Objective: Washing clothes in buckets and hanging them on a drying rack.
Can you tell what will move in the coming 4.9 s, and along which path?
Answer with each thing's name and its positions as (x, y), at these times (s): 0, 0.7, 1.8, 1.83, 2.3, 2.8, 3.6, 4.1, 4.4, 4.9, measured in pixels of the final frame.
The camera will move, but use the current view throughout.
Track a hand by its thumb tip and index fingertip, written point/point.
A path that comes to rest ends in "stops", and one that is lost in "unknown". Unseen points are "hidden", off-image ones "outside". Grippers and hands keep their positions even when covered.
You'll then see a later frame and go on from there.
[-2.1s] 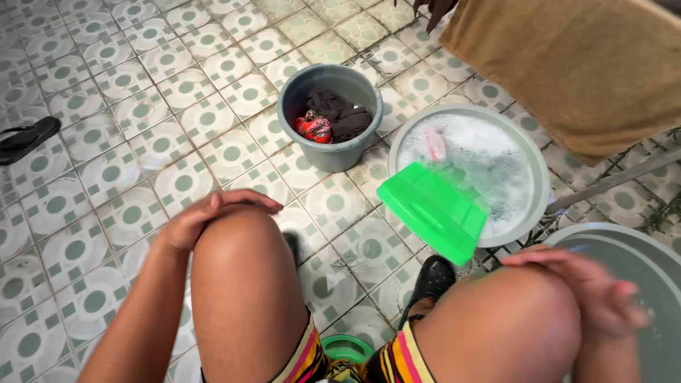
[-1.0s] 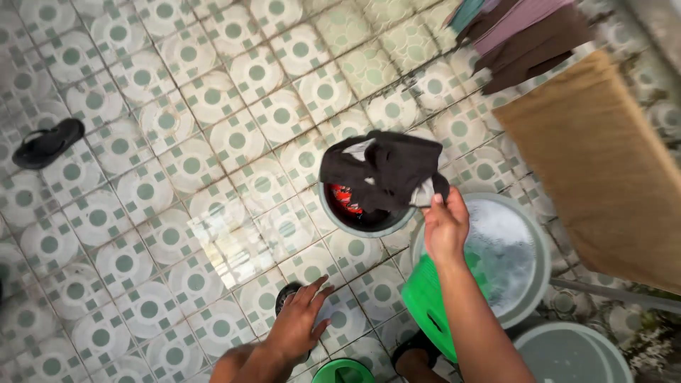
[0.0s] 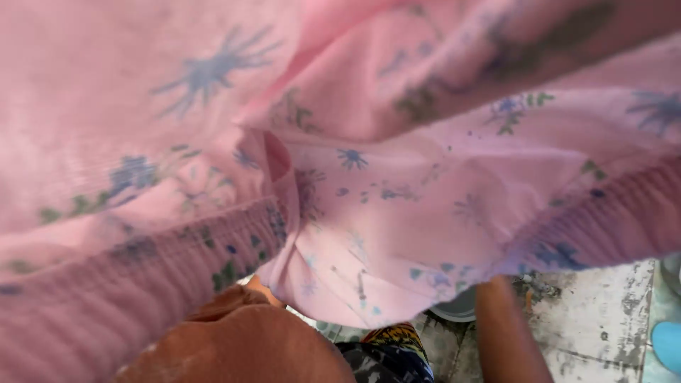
dark grey shorts: (340, 218) (465, 193) (515, 209) (515, 209) (500, 181) (424, 163) (392, 88) outside outside (366, 19)
left hand: (333, 241)/(320, 240) (368, 181)/(367, 154) (401, 205)/(394, 178) (404, 196)/(399, 174) (372, 120)/(358, 116) (301, 114)/(305, 103) (287, 23)/(278, 17) outside outside outside
right hand: (409, 243)/(414, 226) (597, 189)/(623, 176) outside outside outside (609, 160)/(603, 126) (507, 66)/(510, 49) outside outside outside

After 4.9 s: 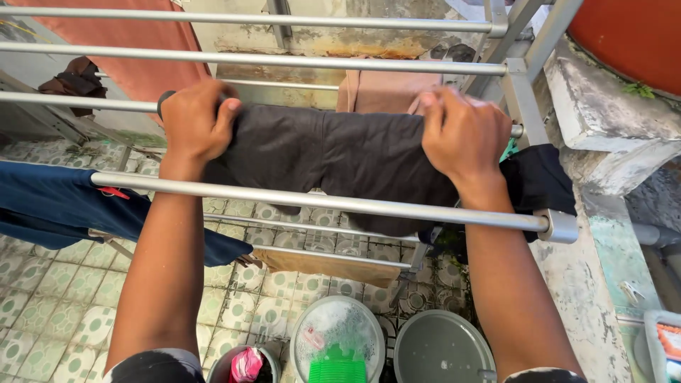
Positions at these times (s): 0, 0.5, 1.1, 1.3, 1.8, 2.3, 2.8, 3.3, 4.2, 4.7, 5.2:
dark grey shorts: (325, 154) (318, 152) (306, 135) (296, 144) (261, 134) stops
teal clothespin: hidden hidden hidden hidden hidden hidden hidden hidden (410, 316) (373, 300) (433, 192)
left hand: (244, 103)/(227, 113) (228, 120)/(210, 114) (159, 81)/(183, 102) (135, 80)/(166, 102) (357, 293)/(356, 291) outside (471, 382)/(467, 378) (474, 380)/(470, 376) (440, 334)/(437, 313) (385, 313)/(369, 297) (399, 223)/(398, 202)
right hand: (428, 94)/(430, 96) (409, 117)/(432, 137) (430, 120)/(440, 121) (439, 123)/(445, 117) (479, 326)/(479, 320) outside outside outside (433, 335)/(439, 319) (398, 325)/(386, 292) (457, 197)/(449, 198)

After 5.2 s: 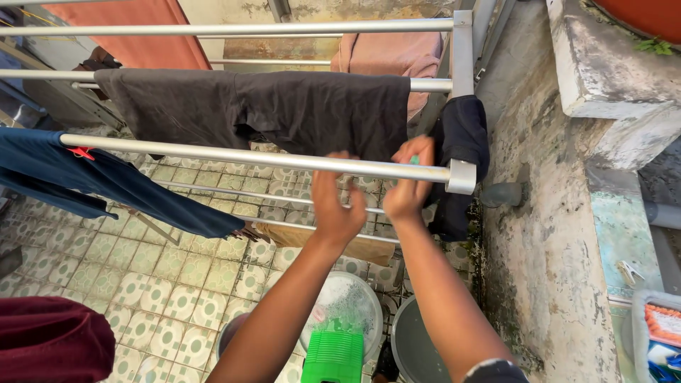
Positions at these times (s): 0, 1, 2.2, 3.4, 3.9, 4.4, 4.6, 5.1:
dark grey shorts: (255, 109) (276, 107) (271, 108) (273, 110) (357, 184) (357, 184) (357, 184) hidden
teal clothespin: (414, 161) (416, 137) (412, 118) (408, 105) (435, 105) hidden hidden hidden
left hand: (353, 183)/(348, 162) (402, 134)/(398, 117) (393, 129)/(391, 121) (391, 127)/(403, 109) (291, 377)/(298, 363) outside outside outside
right hand: (409, 157)/(403, 158) (403, 115)/(404, 117) (422, 126)/(423, 118) (419, 110)/(420, 100) (415, 352)/(408, 336) unknown

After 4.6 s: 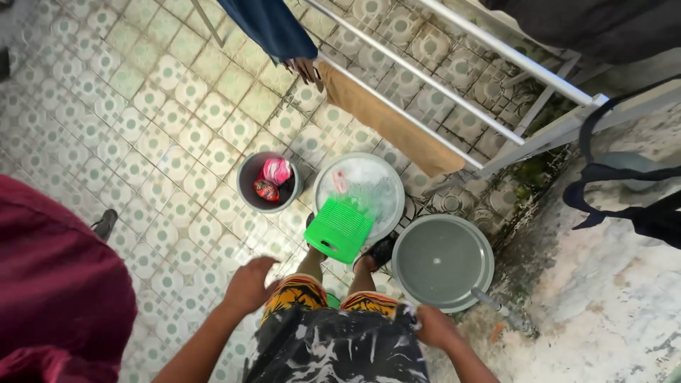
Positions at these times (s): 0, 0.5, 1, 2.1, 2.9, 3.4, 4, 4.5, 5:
red floral patterned garment: (266, 190) (266, 190) (266, 190) (231, 193) (159, 236) (8, 231) outside outside (49, 272)
left hand: (277, 289)/(272, 271) (272, 284)/(272, 278) (269, 246)/(265, 237) (252, 222)/(249, 215) (182, 223)/(197, 217) (62, 239)/(47, 214) (20, 246)/(13, 243) outside (65, 311)/(84, 279)
right hand: (418, 332)/(419, 317) (407, 292)/(411, 283) (287, 281)/(285, 278) (245, 204)/(242, 189) (174, 254)/(179, 246) (70, 222)/(25, 200) (41, 245)/(18, 221) (15, 279)/(1, 258) (51, 276)/(43, 266)

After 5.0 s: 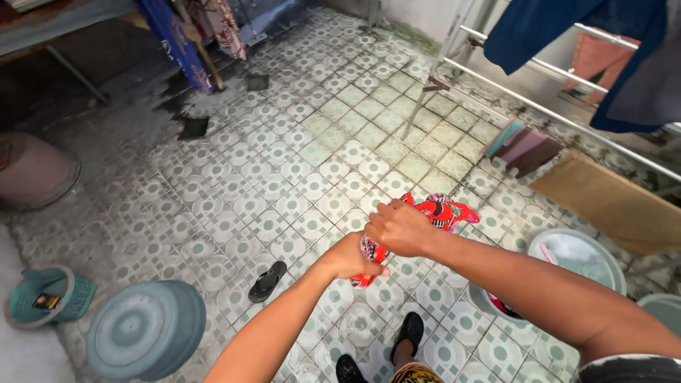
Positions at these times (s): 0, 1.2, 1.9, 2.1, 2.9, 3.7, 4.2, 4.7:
red floral patterned garment: (415, 226) (376, 110) (364, 73) (368, 65) outside outside outside outside
left hand: (386, 275)/(384, 254) (369, 157)/(369, 146) (346, 112)/(342, 86) (352, 64)/(349, 68) (360, 3)/outside (350, 8)/(330, 15) outside outside
right hand: (381, 239)/(375, 230) (361, 128)/(366, 122) (388, 91)/(395, 84) (405, 98)/(409, 78) (462, 27)/(460, 22) outside (432, 16)/(435, 19) outside

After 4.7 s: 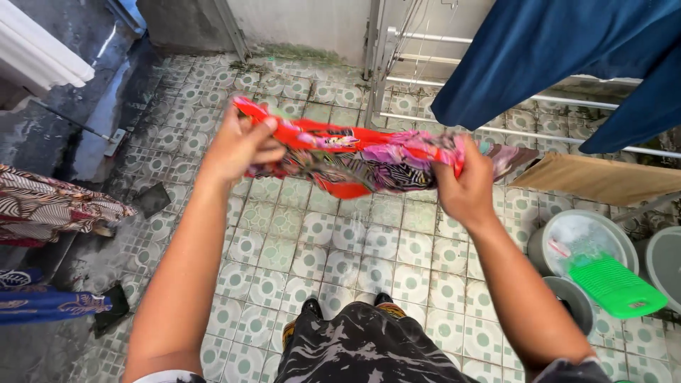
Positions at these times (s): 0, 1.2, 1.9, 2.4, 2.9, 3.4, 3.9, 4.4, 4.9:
red floral patterned garment: (351, 157) (370, 185) (371, 191) (369, 201) (295, 165) (365, 195) (388, 184) (370, 176) (354, 199)
left hand: (277, 123)/(264, 103) (256, 124)/(258, 88) (265, 165)/(262, 154) (370, 155)/(367, 149) (174, 33)/(169, 30) (368, 241)/(354, 227) (392, 234)/(362, 178) (332, 164)/(340, 155) (355, 180)/(356, 164)
right hand: (434, 160)/(434, 154) (456, 182)/(477, 173) (482, 149)/(477, 135) (383, 206)/(427, 147) (381, 217)/(390, 220) (367, 197)/(348, 142) (391, 161)/(393, 136) (441, 143)/(435, 148) (402, 160)/(403, 154)

